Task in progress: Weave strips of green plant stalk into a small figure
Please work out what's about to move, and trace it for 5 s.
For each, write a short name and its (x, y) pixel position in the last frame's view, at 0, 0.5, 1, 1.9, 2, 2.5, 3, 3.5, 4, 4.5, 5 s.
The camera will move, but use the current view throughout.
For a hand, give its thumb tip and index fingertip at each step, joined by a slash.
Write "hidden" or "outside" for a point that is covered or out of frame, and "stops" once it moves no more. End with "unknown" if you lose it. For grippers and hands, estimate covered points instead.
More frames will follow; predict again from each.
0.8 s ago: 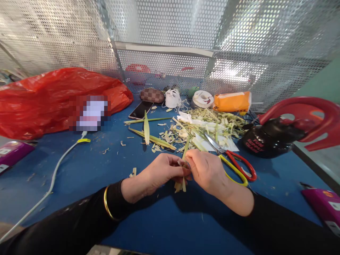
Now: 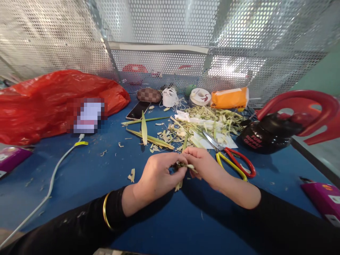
small woven green stalk figure: (183, 166) (176, 157) (176, 161) (182, 165) (182, 166) (177, 149) (178, 155) (181, 152) (181, 166) (181, 187) (184, 197)
left hand: (182, 166)/(188, 168) (180, 156)/(177, 157) (182, 162)/(180, 162) (182, 169)/(184, 167) (182, 168)/(187, 167) (178, 151)/(176, 151) (183, 157)/(179, 158) (179, 155)/(177, 154) (184, 155)/(186, 159) (182, 175)/(180, 180) (189, 183)/(182, 189)
right hand: (181, 154)/(184, 162) (184, 164)/(177, 167) (183, 164)/(180, 170) (185, 154)/(188, 162) (184, 153)/(188, 163) (179, 156)/(186, 165) (184, 159)/(184, 169) (181, 151)/(181, 148) (182, 157)/(189, 163) (183, 174)/(190, 180) (178, 185)/(191, 187)

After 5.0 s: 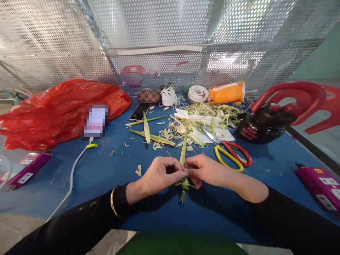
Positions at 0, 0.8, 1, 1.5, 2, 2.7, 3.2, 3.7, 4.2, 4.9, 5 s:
small woven green stalk figure: (185, 185) (183, 192) (183, 191) (183, 192) (183, 192) (185, 191) (184, 189) (184, 189) (185, 189) (184, 184) (184, 184)
left hand: (188, 173)/(182, 179) (186, 175)/(181, 183) (185, 183)/(183, 184) (181, 186)/(184, 187) (185, 183)/(184, 185) (187, 178)/(182, 179) (186, 180)/(181, 178) (179, 177)/(183, 179) (180, 180)/(188, 177) (180, 179)/(181, 181) (180, 179)/(182, 181)
right hand: (179, 176)/(191, 177) (185, 175)/(182, 169) (188, 177)/(185, 176) (181, 174)/(180, 174) (191, 175)/(188, 178) (189, 179)/(191, 183) (191, 174)/(185, 173) (188, 175)/(183, 175) (187, 173)/(181, 176) (188, 172)/(186, 178) (189, 170)/(187, 175)

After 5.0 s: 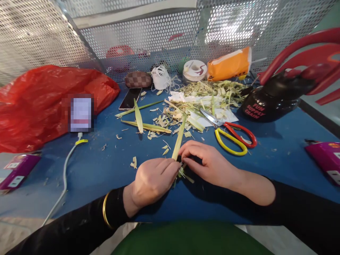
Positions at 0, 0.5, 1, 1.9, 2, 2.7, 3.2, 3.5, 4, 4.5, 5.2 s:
small woven green stalk figure: (181, 174) (181, 172) (175, 167) (178, 168) (178, 168) (180, 171) (179, 176) (180, 175) (176, 175) (176, 175) (178, 179)
left hand: (176, 170)/(179, 171) (177, 169)/(179, 171) (168, 162)/(171, 165) (171, 161)/(172, 164) (172, 161)/(172, 165) (178, 156)/(175, 163) (179, 158)/(175, 165) (178, 160)/(174, 167) (179, 159)/(174, 166) (180, 164)/(180, 166) (185, 169)/(181, 170)
right hand: (186, 159)/(184, 164) (187, 159)/(184, 165) (192, 164)/(184, 167) (186, 163)/(185, 161) (188, 164)/(186, 164) (186, 160)/(189, 166) (184, 163)/(190, 167) (188, 163)/(191, 168) (182, 163)/(188, 168) (180, 167)/(186, 170) (184, 155)/(183, 157)

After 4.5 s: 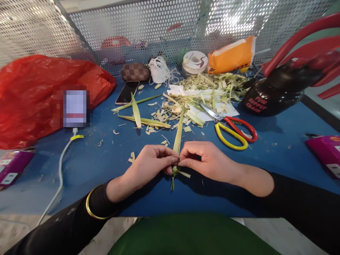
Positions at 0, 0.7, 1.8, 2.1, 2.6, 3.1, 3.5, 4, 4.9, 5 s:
small woven green stalk figure: (175, 171) (177, 174) (178, 167) (179, 168) (177, 166) (178, 166) (179, 165) (180, 166) (175, 162) (175, 161)
left hand: (180, 159)/(180, 161) (184, 164)/(180, 165) (181, 159)/(175, 157) (181, 162)/(177, 159) (173, 157)/(177, 156) (176, 157)/(177, 158) (176, 157)/(178, 158) (177, 157)/(179, 158) (169, 152)/(174, 155) (169, 152)/(173, 155)
right hand: (179, 162)/(185, 165) (183, 150)/(182, 152) (183, 163)/(187, 166) (186, 150)/(178, 143) (182, 159)/(182, 159) (181, 159)/(177, 159) (182, 158)/(180, 160) (183, 155)/(185, 160) (187, 152)/(190, 161) (187, 151)/(186, 158)

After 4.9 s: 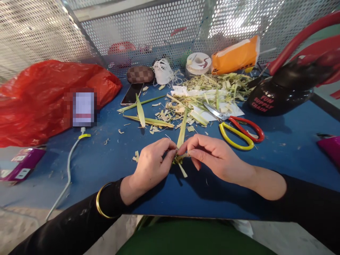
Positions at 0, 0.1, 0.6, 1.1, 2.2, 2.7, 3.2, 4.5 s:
small woven green stalk figure: (178, 160) (179, 159) (181, 159) (185, 147) (187, 144) (180, 142) (179, 136) (165, 122)
scissors with red and yellow handles: (228, 123) (228, 123) (228, 123) (228, 123) (228, 123) (228, 123) (228, 123) (212, 139)
left hand: (172, 150)/(177, 153) (173, 150)/(177, 154) (174, 150)/(177, 156) (187, 152)/(181, 150) (194, 148)/(190, 150) (187, 139)/(182, 144) (183, 136)/(180, 141) (163, 118)/(163, 122)
right hand: (190, 150)/(193, 159) (190, 148)/(190, 156) (186, 150)/(191, 158) (198, 131)/(200, 142) (190, 140)/(196, 146) (195, 134)/(191, 121) (194, 136)/(195, 139) (208, 149)/(202, 131)

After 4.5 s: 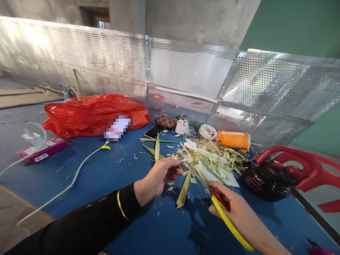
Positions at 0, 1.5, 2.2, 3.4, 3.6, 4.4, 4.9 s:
scissors with red and yellow handles: (214, 197) (207, 200) (223, 196) (219, 201) (219, 202) (226, 193) (216, 197)
left hand: (182, 162)/(180, 165) (184, 163)/(181, 167) (191, 168)/(184, 170) (187, 168)/(185, 170) (186, 169)/(185, 170) (186, 163)/(183, 164) (179, 159)/(179, 156)
right hand: (209, 207)/(206, 187) (198, 205)/(193, 187) (214, 200)/(210, 180) (215, 205)/(206, 185) (214, 207)/(206, 184) (218, 197)/(212, 180) (209, 203)/(210, 181)

